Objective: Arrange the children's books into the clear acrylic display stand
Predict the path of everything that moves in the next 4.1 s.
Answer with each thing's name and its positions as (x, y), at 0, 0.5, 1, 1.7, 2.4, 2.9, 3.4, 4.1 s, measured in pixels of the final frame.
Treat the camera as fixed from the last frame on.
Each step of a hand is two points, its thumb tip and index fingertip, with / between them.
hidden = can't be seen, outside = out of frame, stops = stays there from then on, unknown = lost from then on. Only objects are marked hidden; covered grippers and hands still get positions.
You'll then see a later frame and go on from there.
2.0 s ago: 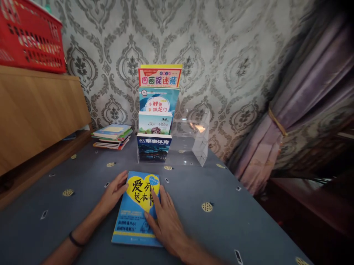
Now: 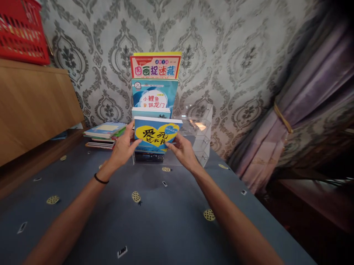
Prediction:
blue book with yellow heart: (155, 138) (153, 141) (152, 146) stops
left hand: (141, 140)/(136, 118) (141, 142)/(137, 126) (139, 145)/(133, 129) (137, 144)/(136, 137) (136, 144)/(137, 139) (136, 144)/(137, 140) (133, 141)/(134, 125) (133, 141)/(134, 131)
right hand: (165, 142)/(163, 135) (164, 146)/(163, 142) (163, 152)/(165, 150) (164, 153)/(165, 153) (163, 154)/(165, 154) (162, 154)/(164, 154) (162, 153)/(163, 152) (162, 155)/(163, 158)

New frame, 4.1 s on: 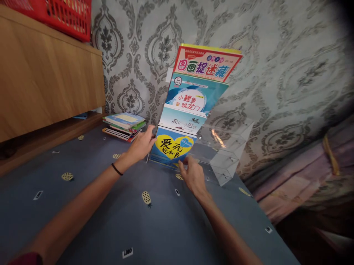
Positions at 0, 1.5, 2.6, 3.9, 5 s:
right hand: (180, 161)/(181, 164) (184, 157)/(187, 147) (179, 162)/(179, 165) (178, 160)/(180, 162) (182, 156)/(185, 152)

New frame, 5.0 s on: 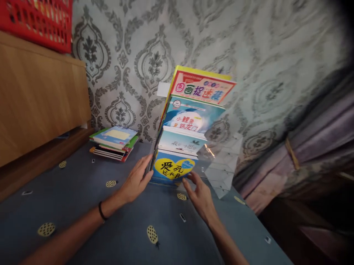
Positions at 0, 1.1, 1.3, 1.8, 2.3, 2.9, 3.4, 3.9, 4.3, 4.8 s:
light blue fairy tale book: (115, 136) (115, 136) (115, 136) (118, 136) (120, 136) (116, 140) (116, 154) (105, 185) (119, 222) (127, 235)
left hand: (151, 172)/(153, 156) (133, 180)/(136, 168) (123, 162)/(127, 152) (124, 146)/(119, 144) (124, 140)/(118, 141) (100, 156)/(111, 146) (112, 176)/(110, 170) (91, 218)/(96, 206) (125, 262)/(123, 254) (105, 206)/(102, 199)
right hand: (183, 179)/(184, 172) (170, 221)/(163, 209) (166, 224)/(158, 220) (167, 224)/(158, 223) (167, 225)/(158, 224) (166, 225)/(158, 225) (165, 225)/(157, 225) (165, 225)/(157, 225) (165, 226)/(156, 225) (165, 228)/(158, 223)

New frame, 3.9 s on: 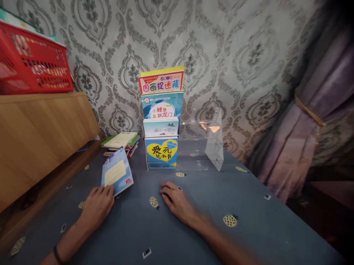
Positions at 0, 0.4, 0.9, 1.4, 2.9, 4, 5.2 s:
light blue fairy tale book: (116, 173) (128, 194) (136, 202) (147, 210) (145, 208) stops
left hand: (109, 193)/(113, 187) (135, 217)/(134, 214) (119, 186)/(117, 184) (131, 189)/(132, 187) (131, 188)/(136, 184) (133, 194)/(139, 186) (129, 193)/(133, 187)
right hand: (164, 194)/(158, 195) (163, 194)/(158, 195) (161, 193)/(157, 192) (167, 190)/(162, 188) (139, 205)/(140, 188) (147, 208)/(148, 189) (147, 209)/(148, 190)

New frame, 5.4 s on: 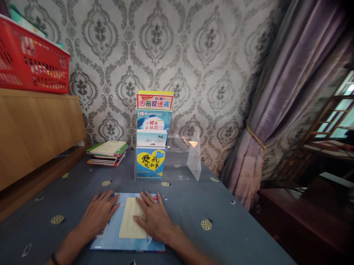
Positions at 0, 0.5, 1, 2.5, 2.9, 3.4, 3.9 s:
left hand: (116, 202)/(120, 197) (120, 203)/(124, 197) (122, 204)/(127, 197) (124, 206)/(139, 199) (126, 206)/(145, 198) (129, 208)/(147, 199) (125, 212)/(132, 201)
right hand: (133, 218)/(135, 199) (134, 217)/(135, 199) (137, 215)/(135, 200) (147, 213)/(147, 199) (151, 206)/(151, 200) (152, 204)/(151, 200) (152, 204)/(150, 197)

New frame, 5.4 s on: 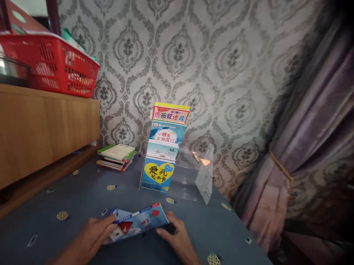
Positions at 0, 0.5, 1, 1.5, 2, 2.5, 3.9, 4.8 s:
light blue fairy tale book: (134, 223) (133, 214) (137, 235) (134, 238) stops
left hand: (110, 227)/(118, 224) (112, 204)/(114, 212) (119, 232)/(110, 243) (121, 217)/(126, 206) (120, 210)/(124, 199) stops
right hand: (157, 229)/(156, 224) (150, 226)/(142, 224) (151, 228)/(145, 238) (156, 228)/(159, 237) (118, 217)/(124, 199) (132, 210)/(135, 198) (137, 258)/(144, 224) outside/(139, 237)

